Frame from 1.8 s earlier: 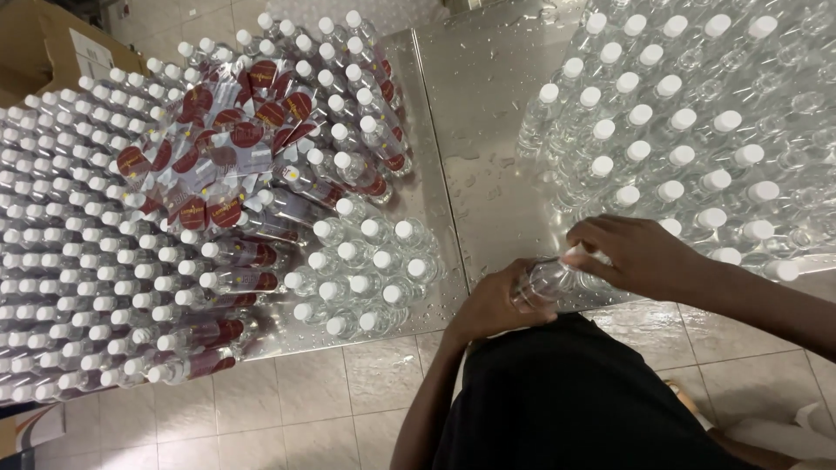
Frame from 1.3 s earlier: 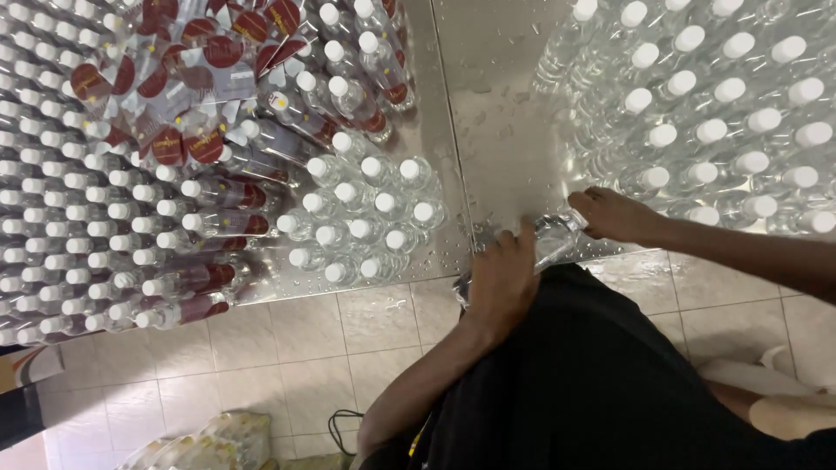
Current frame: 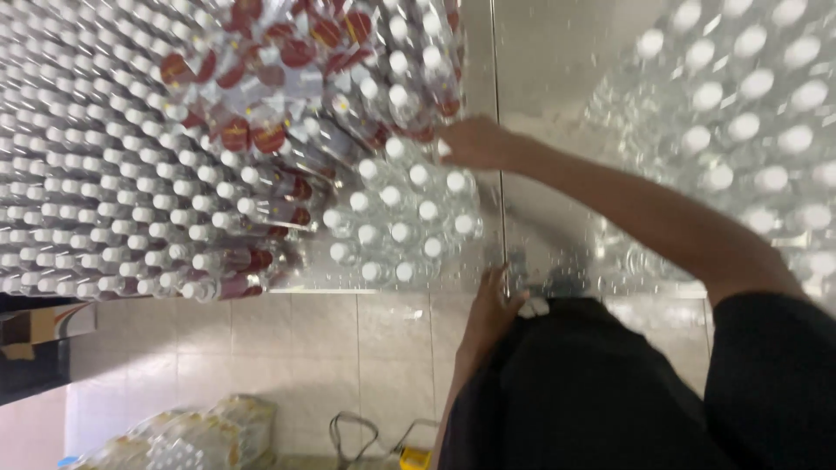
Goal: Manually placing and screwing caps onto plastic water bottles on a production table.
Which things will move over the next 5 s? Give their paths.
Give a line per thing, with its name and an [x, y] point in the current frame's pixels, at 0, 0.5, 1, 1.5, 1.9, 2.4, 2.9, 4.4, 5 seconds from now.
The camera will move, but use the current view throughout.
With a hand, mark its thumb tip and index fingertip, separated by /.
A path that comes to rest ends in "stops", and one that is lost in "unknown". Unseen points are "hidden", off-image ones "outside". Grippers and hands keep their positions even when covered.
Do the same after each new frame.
clear water bottle with white cap: [622, 78] [622, 78] [592, 133] [596, 193] [592, 210] [603, 219] [597, 271] [474, 169] [474, 169]
clear water bottle with white cap: hidden hidden hidden hidden hidden hidden hidden [645, 269] [544, 219]
left hand: [528, 293]/[508, 262] [535, 298]/[525, 272] [572, 263]/[561, 231] [606, 223]/[584, 195] [600, 229]/[582, 206] [606, 257]/[586, 213] [588, 316]/[592, 279] [652, 295]/[640, 251] [559, 224]/[557, 219]
right hand: [440, 157]/[432, 134] [670, 27]/[682, 39] [601, 107]/[613, 83] [609, 144]/[609, 135] [655, 154]/[646, 134] [614, 172]/[637, 176] [639, 225]/[650, 233] [586, 173]/[582, 151] [673, 200]/[664, 188]

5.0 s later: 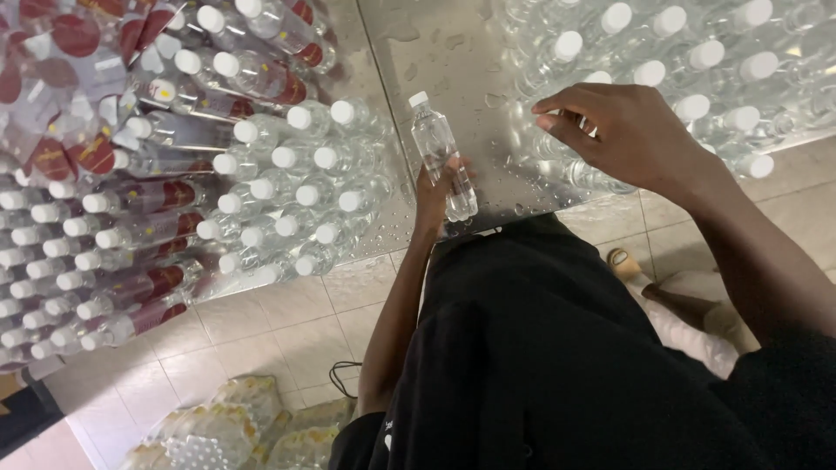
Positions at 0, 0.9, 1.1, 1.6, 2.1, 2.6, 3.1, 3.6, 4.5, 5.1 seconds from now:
clear water bottle with white cap: [441, 157] [447, 201] [452, 218] [425, 300] [445, 238] [361, 257] [341, 258] stops
clear water bottle with white cap: hidden hidden hidden hidden hidden hidden hidden [509, 170] [448, 167] [446, 207]
left hand: [455, 161]/[457, 152] [458, 226]/[454, 182] [453, 247]/[462, 209] [415, 311]/[451, 309] [459, 258]/[440, 220] [411, 250]/[363, 244] [412, 245]/[404, 250] [515, 209]/[488, 160] [482, 176]/[474, 167] [483, 226]/[482, 210]
right hand: [546, 123]/[538, 108] [467, 145]/[488, 136] [475, 154]/[523, 159] [480, 298]/[488, 255] [473, 200]/[496, 219] [358, 271]/[359, 249] [522, 140]/[544, 130] [523, 148]/[551, 149] [477, 98]/[451, 89] [489, 146]/[490, 139]

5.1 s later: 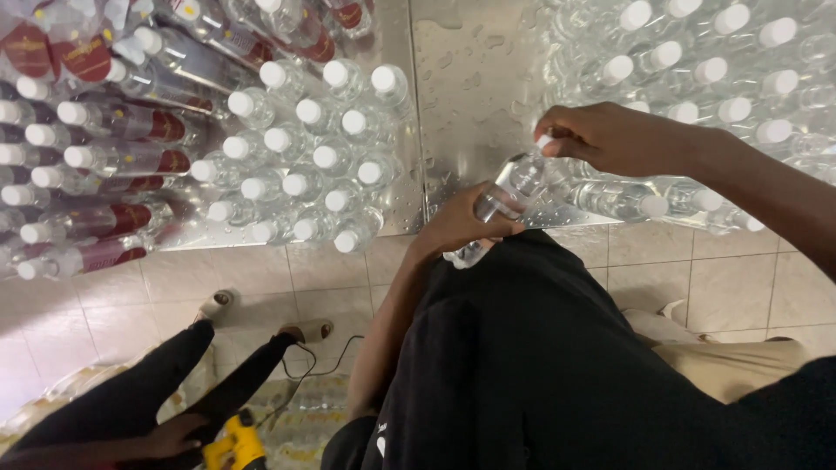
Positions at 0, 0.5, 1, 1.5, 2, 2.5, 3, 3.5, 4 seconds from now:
clear water bottle with white cap: [507, 198] [489, 195] [465, 239] [476, 219] [419, 214] [389, 209] stops
clear water bottle with white cap: hidden hidden hidden hidden hidden [587, 84] [542, 145] [526, 196] [516, 203]
left hand: [522, 227]/[518, 212] [480, 196]/[475, 170] [479, 277]/[474, 229] [478, 214]/[480, 200] [443, 236]/[416, 216] [429, 214]/[429, 203] [543, 202]/[505, 132] [523, 222]/[513, 173] [518, 247]/[506, 187]
right hand: [546, 149]/[542, 143] [539, 153]/[549, 182] [518, 213]/[514, 182] [527, 190]/[550, 210] [411, 216]/[423, 191] [567, 79]/[587, 62] [543, 146]/[559, 121] [565, 160]/[604, 180] [573, 194]/[555, 162]

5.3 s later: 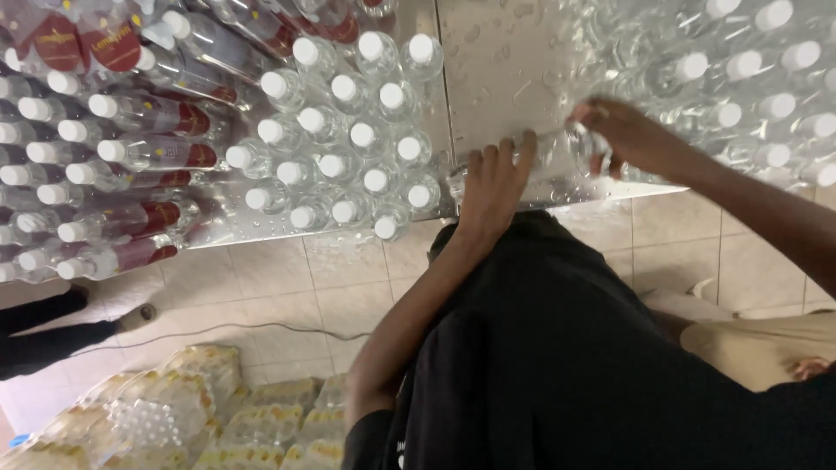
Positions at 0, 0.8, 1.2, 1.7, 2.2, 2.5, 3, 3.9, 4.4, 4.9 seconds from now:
clear water bottle with white cap: [525, 159] [445, 118] stops
clear water bottle with white cap: hidden [655, 89] [640, 90] [580, 132] [595, 124] [635, 127] [636, 182] [596, 193] [605, 171] [543, 96]
left hand: [524, 171]/[523, 134] [522, 210]/[507, 182] [535, 190]/[524, 160] [593, 172]/[566, 132] [624, 138]/[589, 124] [672, 150]/[628, 113] [650, 221]/[666, 194] [592, 248]/[609, 212] [618, 211]/[616, 180] [564, 130]/[505, 94]
right hand: [576, 126]/[573, 128] [513, 90]/[514, 86] [640, 88]/[665, 71] [640, 82]/[637, 51] [674, 55]/[647, 36] [696, 51]/[650, 36] [710, 102]/[691, 85] [686, 129]/[670, 101] [669, 67]/[695, 78] [536, 65]/[548, 62]

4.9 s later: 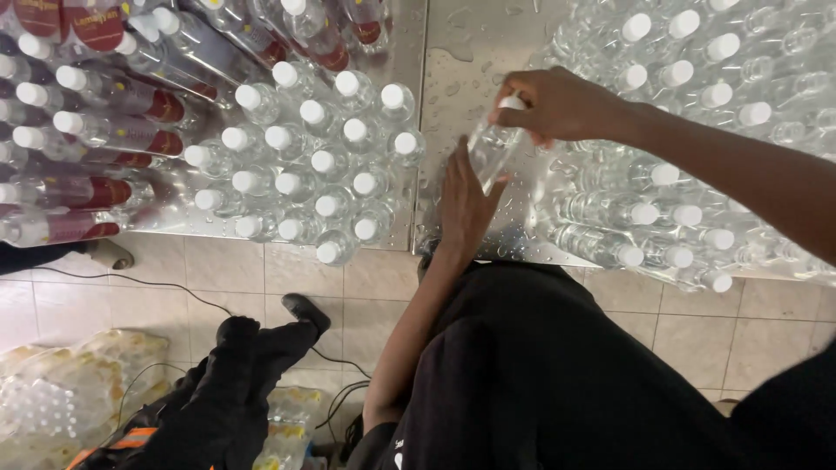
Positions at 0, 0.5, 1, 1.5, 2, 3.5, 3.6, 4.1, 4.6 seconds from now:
clear water bottle with white cap: [494, 146] [412, 71] [418, 67] stops
clear water bottle with white cap: hidden hidden [592, 18] [521, 131] [507, 168] [498, 176] [482, 163] [441, 103] [448, 102]
left hand: [511, 180]/[463, 138] [511, 215]/[484, 173] [513, 214]/[496, 177] [538, 180]/[494, 111] [530, 185]/[513, 168] [491, 211]/[467, 165] [490, 198]/[455, 153] [501, 221]/[473, 178] [508, 210]/[487, 173]
right hand: [489, 117]/[504, 117] [396, 62]/[400, 48] outside [533, 105]/[538, 82] [584, 97]/[574, 88] [514, 137]/[527, 150] [488, 136]/[498, 134] [453, 82]/[456, 53] [572, 43]/[597, 34]

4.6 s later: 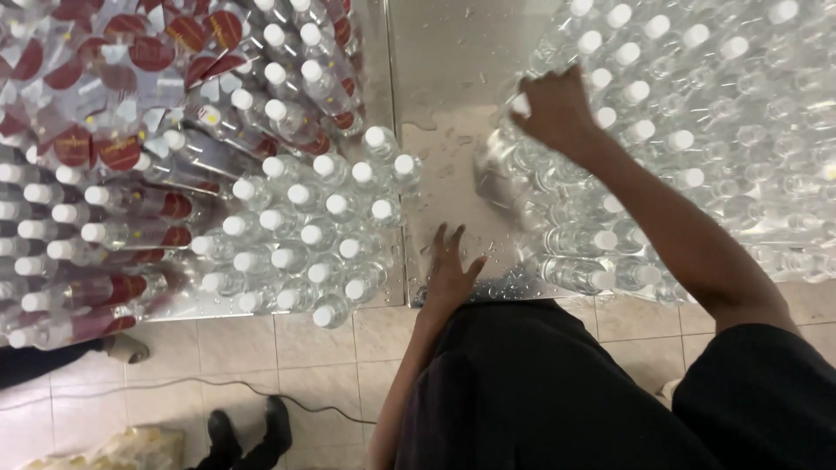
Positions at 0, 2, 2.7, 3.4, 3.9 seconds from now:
clear water bottle with white cap: [507, 137] [536, 283] [471, 188] [412, 122] [412, 122]
left hand: [484, 258]/[462, 227] [503, 318]/[541, 314] [498, 231]/[446, 188] [508, 268]/[479, 231] [508, 256]/[490, 223]
right hand: [511, 112]/[532, 101] [624, 222]/[621, 209] [462, 166]/[477, 154] [425, 101]/[426, 64] unknown

